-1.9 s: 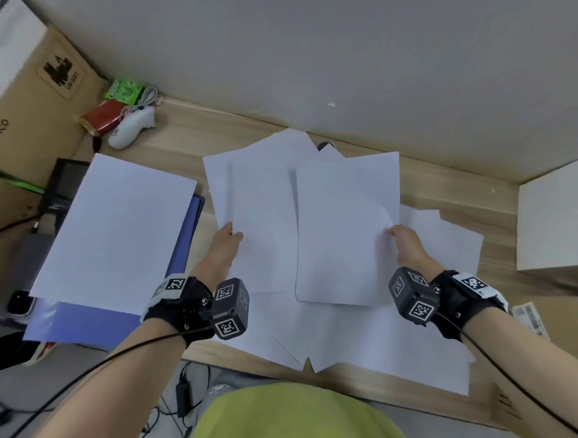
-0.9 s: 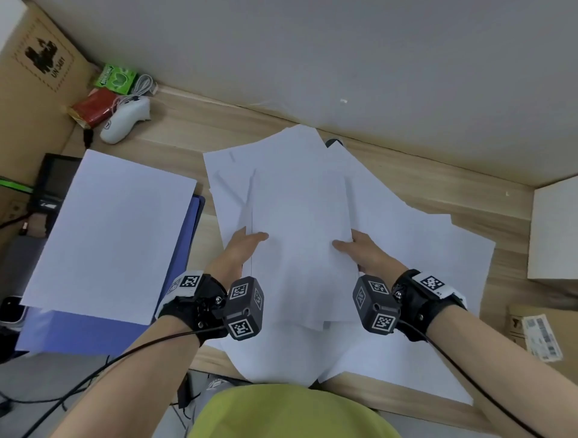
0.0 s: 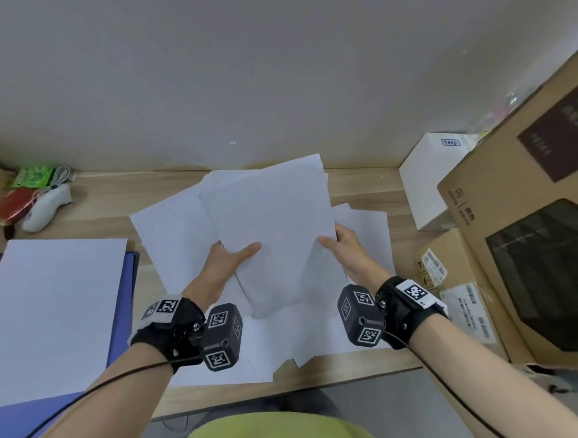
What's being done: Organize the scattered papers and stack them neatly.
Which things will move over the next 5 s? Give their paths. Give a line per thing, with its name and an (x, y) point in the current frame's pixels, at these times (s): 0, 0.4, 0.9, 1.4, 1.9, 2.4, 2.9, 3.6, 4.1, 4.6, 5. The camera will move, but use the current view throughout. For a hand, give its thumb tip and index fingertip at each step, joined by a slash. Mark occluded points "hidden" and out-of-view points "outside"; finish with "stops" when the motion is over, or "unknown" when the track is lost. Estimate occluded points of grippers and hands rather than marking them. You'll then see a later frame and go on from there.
bunch of white paper sheets: (275, 233) (259, 218) (232, 243) (248, 264) (220, 248) (214, 220) (228, 233) (229, 231) (233, 227) (208, 255) (117, 290)
left hand: (260, 242)/(252, 235) (228, 216)/(220, 211) (195, 238)/(191, 231) (209, 252)/(203, 260) (179, 241)/(177, 230) (169, 230)/(166, 210) (175, 235)/(175, 221) (181, 246)/(179, 228) (184, 257)/(185, 235) (147, 275)/(153, 252) (31, 315)/(42, 293)
right hand: (319, 238)/(310, 228) (296, 264)/(294, 246) (318, 244)/(316, 234) (252, 227)/(244, 239) (245, 243)/(245, 240) (239, 220)/(234, 202) (263, 244)/(260, 220) (261, 245)/(258, 229) (270, 250)/(266, 244) (244, 267)/(236, 275) (149, 309)/(149, 298)

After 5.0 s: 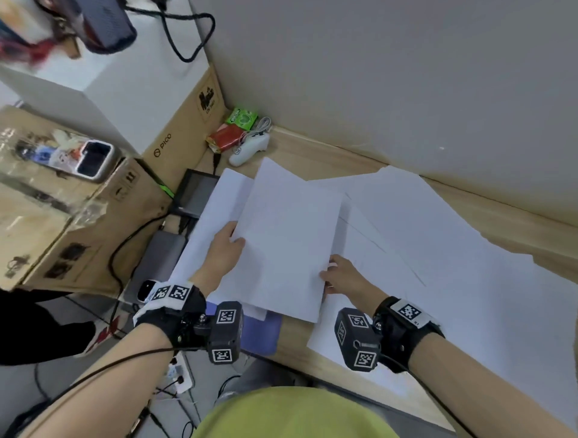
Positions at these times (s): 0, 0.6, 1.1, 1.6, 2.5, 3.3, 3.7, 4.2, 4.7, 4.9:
bunch of white paper sheets: (282, 242) (256, 246) (258, 246) (248, 244) stops
bunch of white paper sheets: hidden hidden hidden hidden hidden (404, 225) (398, 224) (409, 235) (374, 247) (374, 263)
left hand: (240, 239)/(248, 224) (214, 243)/(214, 225) (214, 241)/(215, 233) (320, 248)/(329, 237) (377, 257)/(365, 254) (420, 236)/(368, 235) (402, 234)/(357, 235) (383, 230)/(383, 236) (339, 253)/(336, 237) (339, 266)/(343, 255)
right hand: (321, 276)/(318, 265) (293, 272)/(288, 268) (300, 267)/(296, 261) (419, 306)/(414, 302) (506, 316)/(497, 303) (510, 327)/(494, 312) (511, 325)/(496, 311) (494, 269)/(481, 258) (455, 262)/(449, 252) (434, 263)/(427, 249)

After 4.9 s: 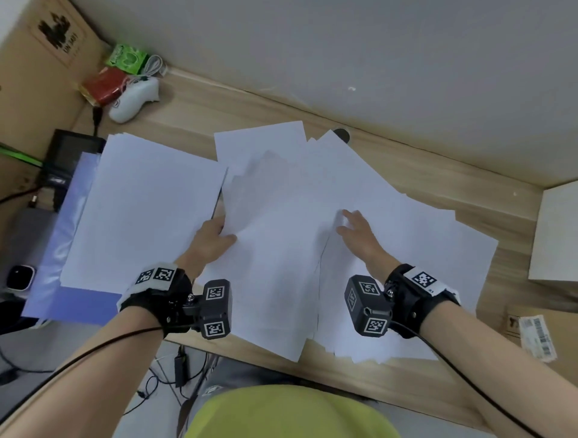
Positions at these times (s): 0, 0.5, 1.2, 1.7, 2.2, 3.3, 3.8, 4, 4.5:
bunch of white paper sheets: (275, 230) (303, 226) (349, 257) (319, 241) (313, 256) (284, 209) (181, 245) (144, 221) (150, 216)
left hand: (234, 237)/(242, 224) (260, 222)/(270, 209) (323, 241)/(317, 226) (285, 223)/(286, 217) (286, 230)/(289, 221) (233, 224)/(240, 210) (138, 247)/(141, 224) (103, 230)/(102, 210) (102, 236)/(104, 221)
right hand: (340, 227)/(339, 211) (415, 275)/(425, 270) (395, 272)/(397, 265) (363, 263)/(362, 262) (347, 274)/(350, 279) (304, 265)/(306, 248) (224, 286)/(225, 270) (189, 273)/(183, 251) (199, 248)/(190, 245)

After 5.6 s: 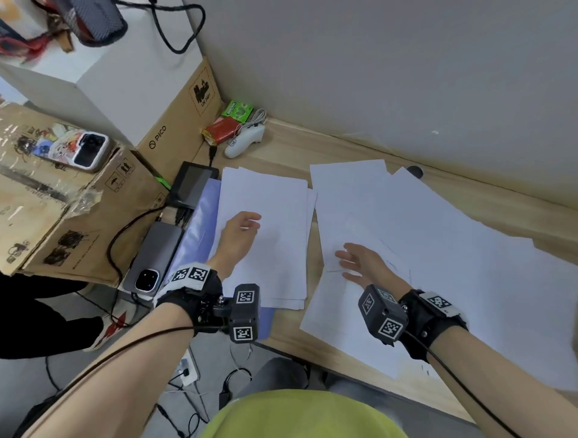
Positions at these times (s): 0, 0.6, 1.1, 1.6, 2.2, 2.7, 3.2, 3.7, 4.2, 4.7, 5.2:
bunch of white paper sheets: hidden (435, 264) (438, 259) (434, 258) (439, 240) (442, 232) (447, 255) (397, 292) (390, 225) (406, 216) (364, 223)
left hand: (252, 229)/(262, 218) (357, 267)/(368, 245) (372, 279)/(375, 252) (362, 244)/(357, 222) (392, 250)/(386, 241) (392, 214)/(382, 202) (388, 236)/(388, 231) (361, 245)/(370, 243) (362, 205)/(356, 190) (375, 219)/(367, 196) (321, 222)/(321, 214)
right hand: (345, 247)/(342, 248) (477, 351)/(487, 348) (418, 304)/(425, 297) (503, 337)/(513, 334) (499, 310)/(501, 306) (505, 272)/(511, 271) (496, 295)/(495, 291) (448, 265)/(463, 253) (429, 220)/(429, 215) (444, 232)/(447, 223) (404, 255)/(402, 255)

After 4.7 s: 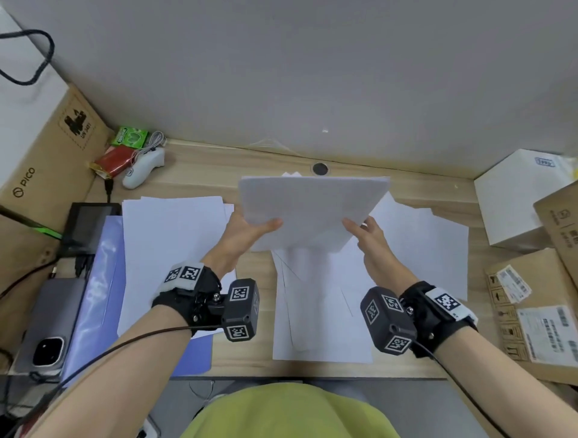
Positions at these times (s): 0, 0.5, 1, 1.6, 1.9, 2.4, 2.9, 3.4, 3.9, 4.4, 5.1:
bunch of white paper sheets: (310, 212) (278, 227) (181, 252) (183, 257) (185, 250) stops
bunch of white paper sheets: hidden hidden hidden hidden hidden (356, 252) (355, 261) (342, 262) (342, 269) (331, 272) (337, 272)
left hand: (282, 221)/(272, 201) (236, 235)/(237, 227) (143, 260)/(131, 246) (141, 282)/(135, 271) (181, 254)/(182, 243) (301, 244)/(293, 229) (306, 256)/(318, 253) (290, 249)/(290, 243) (311, 252)/(313, 245) (301, 257)/(306, 253) (298, 252)/(302, 248)
right hand: (343, 219)/(347, 211) (321, 247)/(319, 248) (235, 263)/(223, 259) (236, 276)/(233, 268) (282, 261)/(273, 258) (417, 293)/(412, 280) (401, 259)/(403, 248) (400, 241)/(404, 233) (381, 258)/(386, 263) (362, 249)/(373, 248) (374, 256)/(372, 254)

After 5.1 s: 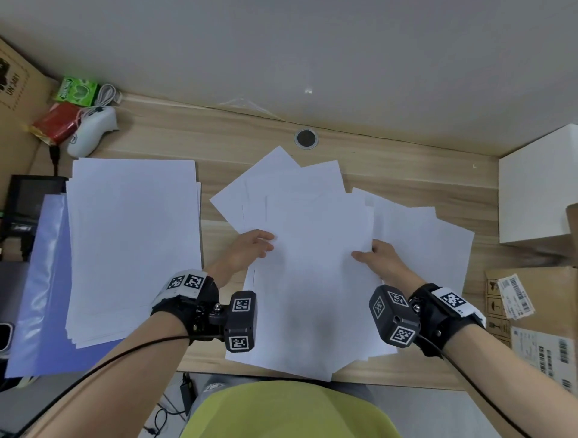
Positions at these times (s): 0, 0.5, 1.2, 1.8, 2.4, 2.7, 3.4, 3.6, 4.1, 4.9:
bunch of white paper sheets: (312, 266) (313, 258) (304, 267) (298, 272) (256, 210) (275, 195) (287, 241) (291, 225) (262, 258) (141, 241)
left hand: (265, 244)/(273, 238) (247, 242)/(245, 227) (264, 249)/(249, 232) (263, 249)/(262, 240) (214, 226)/(210, 202) (220, 216)/(215, 188) (226, 251)/(240, 232) (232, 243)/(243, 227) (207, 267)/(216, 245) (87, 263)/(94, 254)
right hand: (354, 253)/(353, 248) (360, 241)/(360, 245) (344, 258)/(349, 248) (337, 266)/(341, 262) (302, 225)/(298, 210) (306, 235)/(321, 205) (323, 250)/(329, 229) (337, 252)/(332, 231) (314, 276)/(300, 276) (190, 251)/(180, 250)

